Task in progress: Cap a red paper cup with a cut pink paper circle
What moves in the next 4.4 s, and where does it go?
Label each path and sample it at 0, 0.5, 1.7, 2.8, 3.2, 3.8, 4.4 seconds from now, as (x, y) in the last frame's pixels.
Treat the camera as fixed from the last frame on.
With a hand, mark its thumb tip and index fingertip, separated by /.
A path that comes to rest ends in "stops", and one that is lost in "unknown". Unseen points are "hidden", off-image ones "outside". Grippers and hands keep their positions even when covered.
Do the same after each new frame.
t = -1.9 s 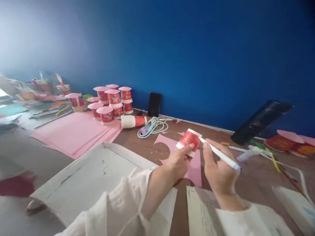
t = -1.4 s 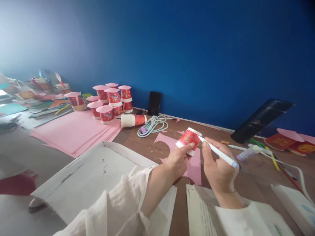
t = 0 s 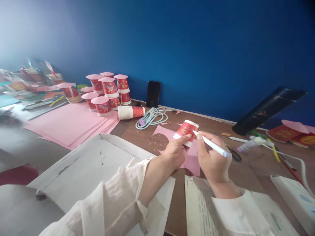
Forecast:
red and white paper cup: (187, 132) (187, 132) (192, 135) (189, 135) stops
white marker pen: (211, 144) (210, 143) (227, 143) (225, 143) (223, 141) stops
right hand: (200, 136)/(199, 133) (199, 136)/(199, 134) (211, 134)/(213, 131) (206, 136)/(207, 131) (204, 135)/(205, 132) stops

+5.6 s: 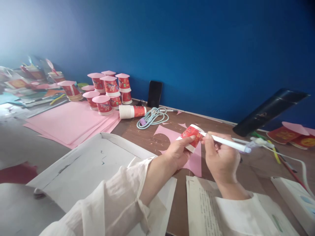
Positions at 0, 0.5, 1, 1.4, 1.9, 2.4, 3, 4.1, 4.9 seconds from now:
white marker pen: (226, 142) (225, 142) (227, 144) (226, 144) (226, 143) (227, 143) (222, 142) (221, 144) (220, 146)
right hand: (208, 136)/(207, 136) (207, 135)/(208, 133) (207, 137)/(209, 134) (207, 136)/(209, 133) (207, 136)/(208, 133) (207, 135)/(209, 134) (205, 136)/(206, 135) (202, 138)/(203, 138) (202, 138)/(202, 137)

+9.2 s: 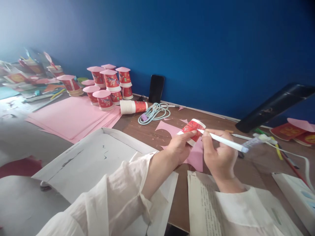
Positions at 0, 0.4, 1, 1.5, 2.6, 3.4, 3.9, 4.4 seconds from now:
red and white paper cup: (192, 130) (193, 132) (193, 132) (193, 131) (191, 130) (210, 126) (229, 128) (218, 126)
white marker pen: (223, 140) (227, 139) (224, 139) (223, 139) (235, 141) (230, 142) hidden hidden
left hand: (198, 131)/(194, 129) (201, 132)/(197, 129) (201, 132)/(197, 130) (201, 132)/(197, 129) (196, 129)/(192, 127) (200, 127)/(204, 125) (222, 147)/(227, 143) (216, 140)/(214, 148)
right hand: (207, 133)/(206, 132) (209, 133)/(209, 131) (206, 132)/(206, 131) (207, 132)/(207, 132) (215, 131)/(216, 128) (217, 128)/(209, 124) (242, 130)/(215, 123) (228, 129)/(211, 130)

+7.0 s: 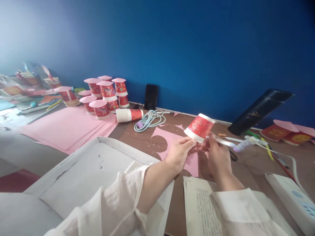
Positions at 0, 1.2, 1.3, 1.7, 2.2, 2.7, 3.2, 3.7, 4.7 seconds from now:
red and white paper cup: (200, 128) (192, 127) (192, 128) stops
white marker pen: (222, 142) (215, 149) (215, 149) (218, 148) (218, 148) (219, 147) (219, 145) (225, 144) (218, 143)
left hand: (200, 138)/(199, 141) (199, 140)/(199, 140) (198, 140)/(199, 140) (198, 140)/(198, 141) (199, 138)/(197, 142) (194, 139)/(196, 140) stops
right hand: (215, 133)/(211, 131) (198, 140)/(199, 140) (198, 140)/(199, 140) (200, 139)/(201, 139) (200, 139)/(202, 139) (202, 139)/(202, 140) (201, 139)/(201, 139) (206, 137)/(205, 138) (201, 138)/(201, 139)

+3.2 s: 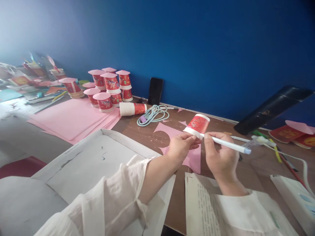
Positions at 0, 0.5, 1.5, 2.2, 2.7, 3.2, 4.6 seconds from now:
white marker pen: (225, 143) (232, 142) (224, 140) (223, 138) (228, 139) (224, 138) (230, 142)

